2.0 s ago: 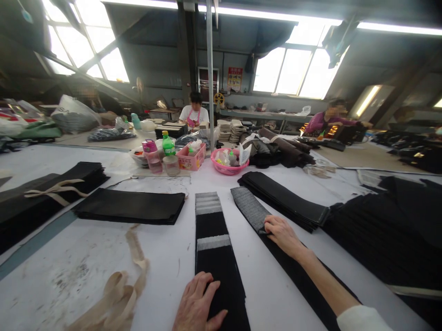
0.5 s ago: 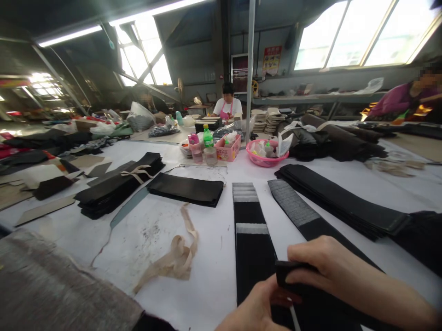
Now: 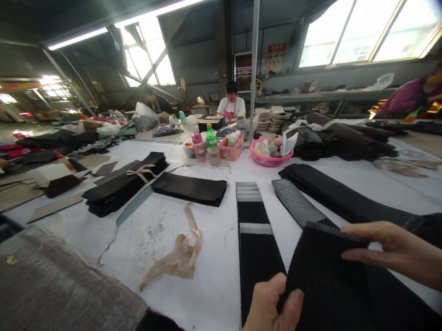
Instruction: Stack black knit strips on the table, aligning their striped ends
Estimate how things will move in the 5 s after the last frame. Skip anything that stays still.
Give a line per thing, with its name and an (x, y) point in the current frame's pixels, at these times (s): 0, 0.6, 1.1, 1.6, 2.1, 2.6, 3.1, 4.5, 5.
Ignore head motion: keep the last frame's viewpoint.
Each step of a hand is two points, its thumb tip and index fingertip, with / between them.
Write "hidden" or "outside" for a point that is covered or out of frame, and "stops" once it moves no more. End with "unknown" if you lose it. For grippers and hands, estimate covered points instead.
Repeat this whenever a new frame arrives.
black knit strip: (331, 285) (273, 281) (265, 272) (264, 264) (263, 262) (263, 257) stops
left hand: (299, 295)/(296, 289) (259, 289)/(258, 287) (245, 241)/(240, 239) (243, 227)/(241, 234) stops

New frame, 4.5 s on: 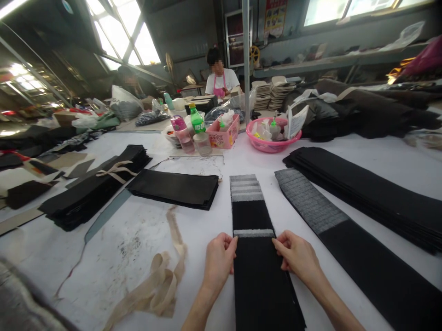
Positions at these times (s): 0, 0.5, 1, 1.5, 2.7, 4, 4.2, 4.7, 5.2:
black knit strip: (264, 285) (264, 285) (264, 283) (263, 285) (258, 306) (265, 300) (264, 296) stops
left hand: (236, 236)/(234, 248) (236, 236)/(234, 247) (236, 235)/(234, 247) (237, 236)/(235, 248) (240, 254)/(248, 240) (237, 239)/(239, 236) (237, 238)/(241, 232) (242, 236)/(243, 239) (244, 238)/(247, 237)
right hand: (275, 239)/(278, 247) (274, 239)/(277, 247) (274, 238)/(277, 247) (275, 239)/(280, 244) (257, 260)/(246, 241) (253, 235)/(251, 230) (252, 236)/(252, 231) (256, 233)/(253, 233) (254, 236)/(253, 239)

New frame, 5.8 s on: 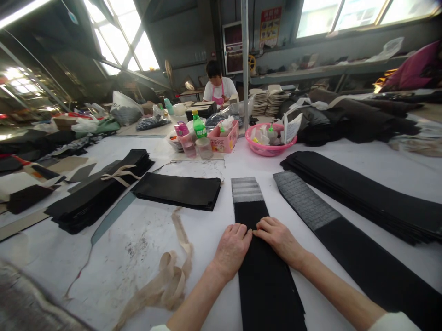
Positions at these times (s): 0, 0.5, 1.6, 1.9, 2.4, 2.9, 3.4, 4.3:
black knit strip: (267, 283) (268, 285) (269, 289) (269, 289) (270, 292) (269, 294) (272, 296) (272, 297)
left hand: (248, 237)/(252, 233) (249, 239)/(256, 231) (243, 240)/(249, 232) (242, 243)/(247, 234) (239, 246)/(245, 237) (236, 245)/(240, 248) (253, 245)/(259, 236) (257, 247)/(267, 236)
right hand: (258, 235)/(254, 235) (260, 236)/(256, 236) (262, 237)/(257, 236) (264, 237)/(259, 236) (265, 237)/(262, 237) (265, 239)/(262, 238) (269, 238)/(265, 238) (274, 237)/(269, 235)

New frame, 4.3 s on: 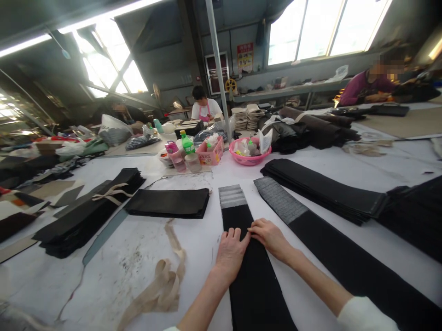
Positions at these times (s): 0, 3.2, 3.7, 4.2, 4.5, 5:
black knit strip: (257, 287) (249, 260) (249, 260) (249, 260) hidden hidden
black knit strip with grey end: (236, 217) (236, 217) (239, 224) (237, 222) (238, 226) (242, 243)
left hand: (241, 243)/(249, 232) (230, 277)/(236, 272) unknown
right hand: (254, 232)/(250, 231) (254, 218)/(251, 215) (237, 205)/(236, 203) (242, 211)/(236, 211) (244, 217)/(239, 218) (244, 226)/(243, 221)

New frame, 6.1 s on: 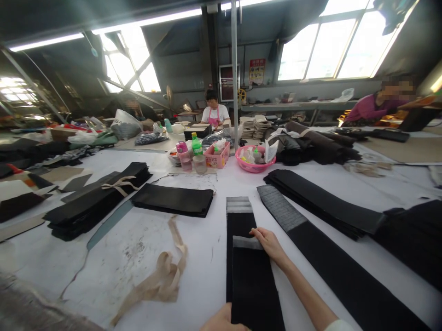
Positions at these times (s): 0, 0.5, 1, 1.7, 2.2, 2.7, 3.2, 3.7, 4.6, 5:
black knit strip with grey end: (253, 285) (249, 288) (253, 278) (242, 241) stops
black knit strip: (333, 267) (333, 267) (333, 267) (344, 281) (381, 303) (323, 304) (266, 304) (285, 287) (250, 289) (250, 283)
right hand: (253, 228)/(251, 235) (255, 251)/(247, 237) (258, 245)/(254, 239) (304, 233)/(300, 233) (343, 254)/(347, 253) unknown

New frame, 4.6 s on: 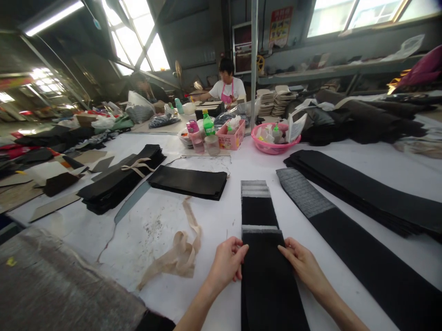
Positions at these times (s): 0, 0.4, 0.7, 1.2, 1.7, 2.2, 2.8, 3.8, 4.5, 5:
black knit strip: (270, 281) (270, 274) (270, 270) (268, 264) (267, 263) (267, 262) (269, 262) (269, 270) stops
left hand: (248, 245)/(245, 250) (248, 236)/(244, 244) stops
right hand: (280, 245)/(288, 255) (279, 240)/(282, 246) (278, 231)/(281, 242) (278, 230)/(282, 240) stops

